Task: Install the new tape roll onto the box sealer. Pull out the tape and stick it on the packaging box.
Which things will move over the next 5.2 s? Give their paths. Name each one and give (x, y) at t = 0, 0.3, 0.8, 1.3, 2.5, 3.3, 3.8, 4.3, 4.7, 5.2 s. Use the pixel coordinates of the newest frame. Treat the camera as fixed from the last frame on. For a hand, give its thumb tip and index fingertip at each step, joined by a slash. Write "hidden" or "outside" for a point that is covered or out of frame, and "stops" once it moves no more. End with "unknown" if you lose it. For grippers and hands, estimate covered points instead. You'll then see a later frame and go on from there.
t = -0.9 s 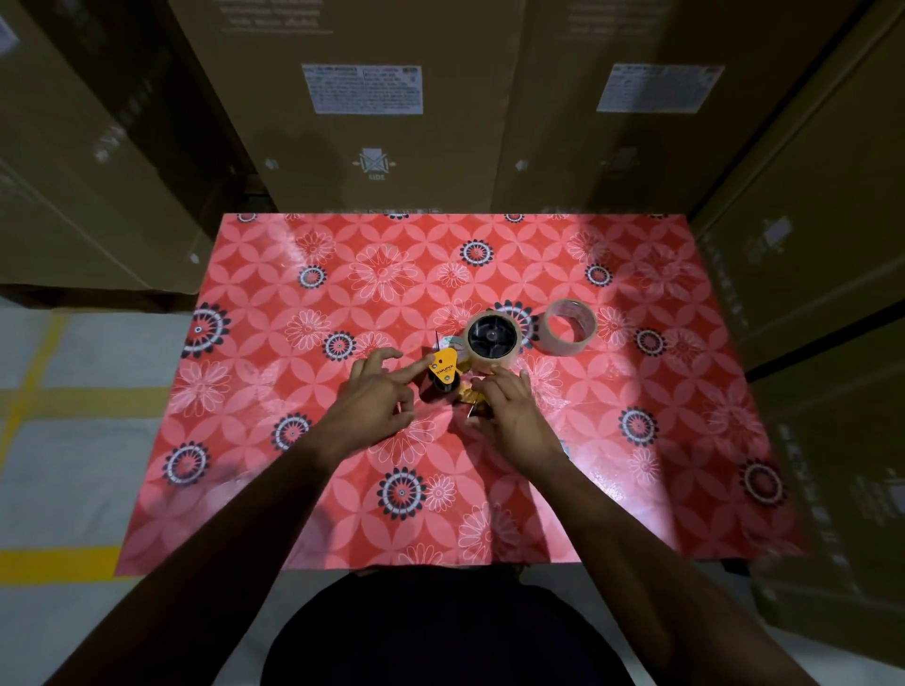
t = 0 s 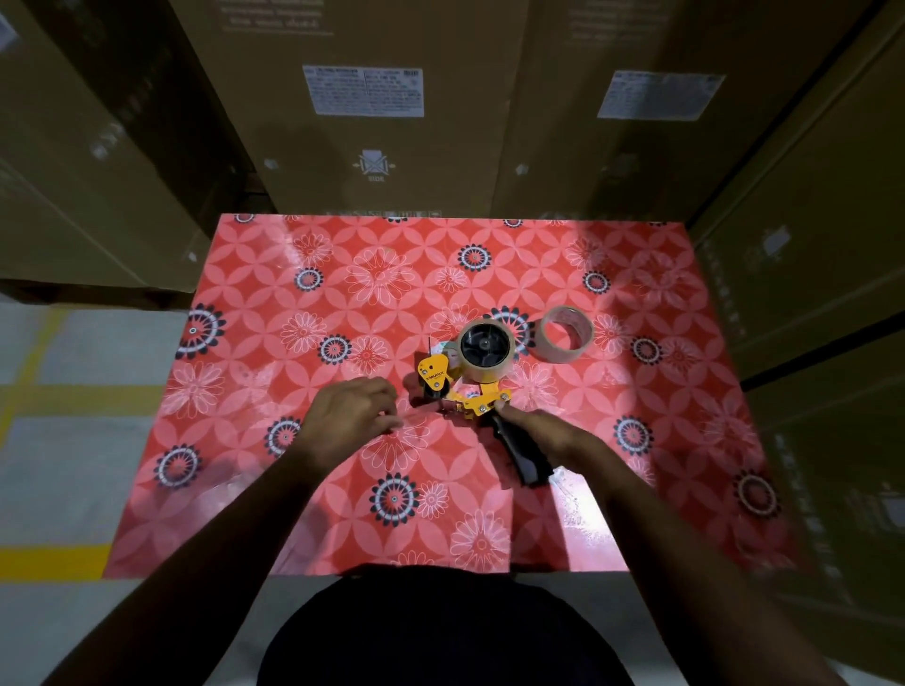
yellow and black tape dispenser with tape roll: (482, 386) (476, 389) (465, 390) (457, 360) (401, 361) (375, 352) (297, 368) (306, 390) (309, 393) (345, 386)
left hand: (403, 421)/(389, 418) (396, 416)/(379, 420) (363, 432)/(344, 432) (376, 379)/(392, 388) (339, 403)/(340, 385) (299, 404)/(291, 386) (213, 402)/(204, 387) (218, 418)/(209, 397) (267, 442)/(253, 410) (276, 439)/(259, 400)
right hand: (489, 399)/(499, 444) (509, 382)/(455, 448) (469, 409)/(481, 440) (476, 356)/(484, 412) (416, 362)/(435, 412) (387, 355)/(403, 401) (308, 366)/(329, 406) (323, 386)/(335, 425) (320, 392)/(345, 432) (351, 384)/(370, 415)

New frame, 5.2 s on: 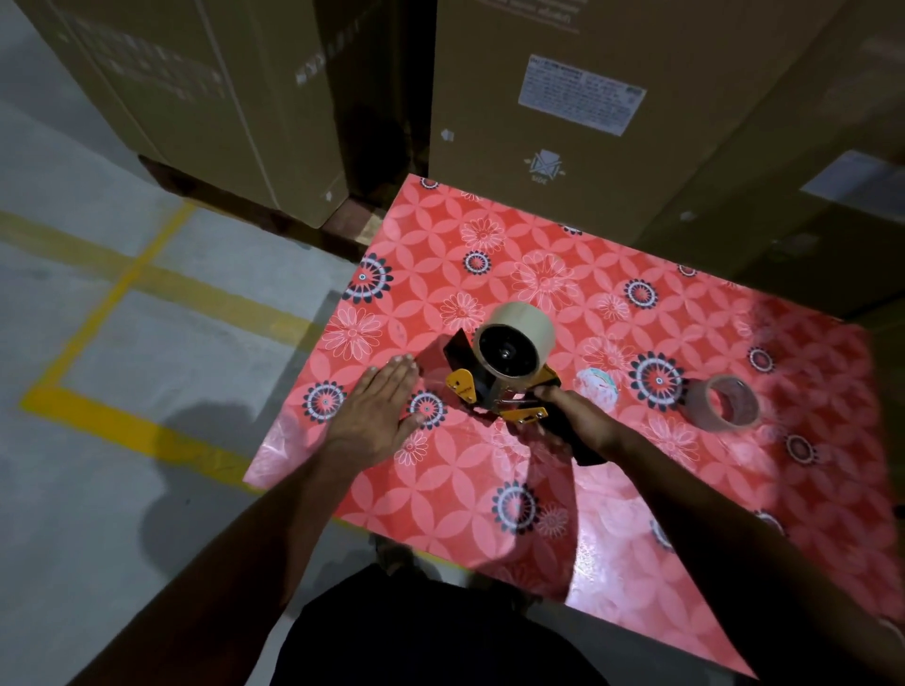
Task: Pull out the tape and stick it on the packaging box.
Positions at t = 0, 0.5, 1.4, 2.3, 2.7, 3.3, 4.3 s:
yellow and black tape dispenser with tape roll: (512, 385) (569, 419) (642, 446) (607, 396) (689, 495) (692, 450) (636, 398)
left hand: (423, 410)/(411, 366) (446, 427)/(434, 377) (533, 471)/(525, 413) (535, 481)/(524, 412) stops
right hand: (526, 387)/(520, 420) (596, 422)/(594, 468) (682, 459)/(677, 492) (635, 427)/(667, 385) (736, 529)/(736, 469) (706, 472)/(718, 489) (632, 398)/(605, 434)

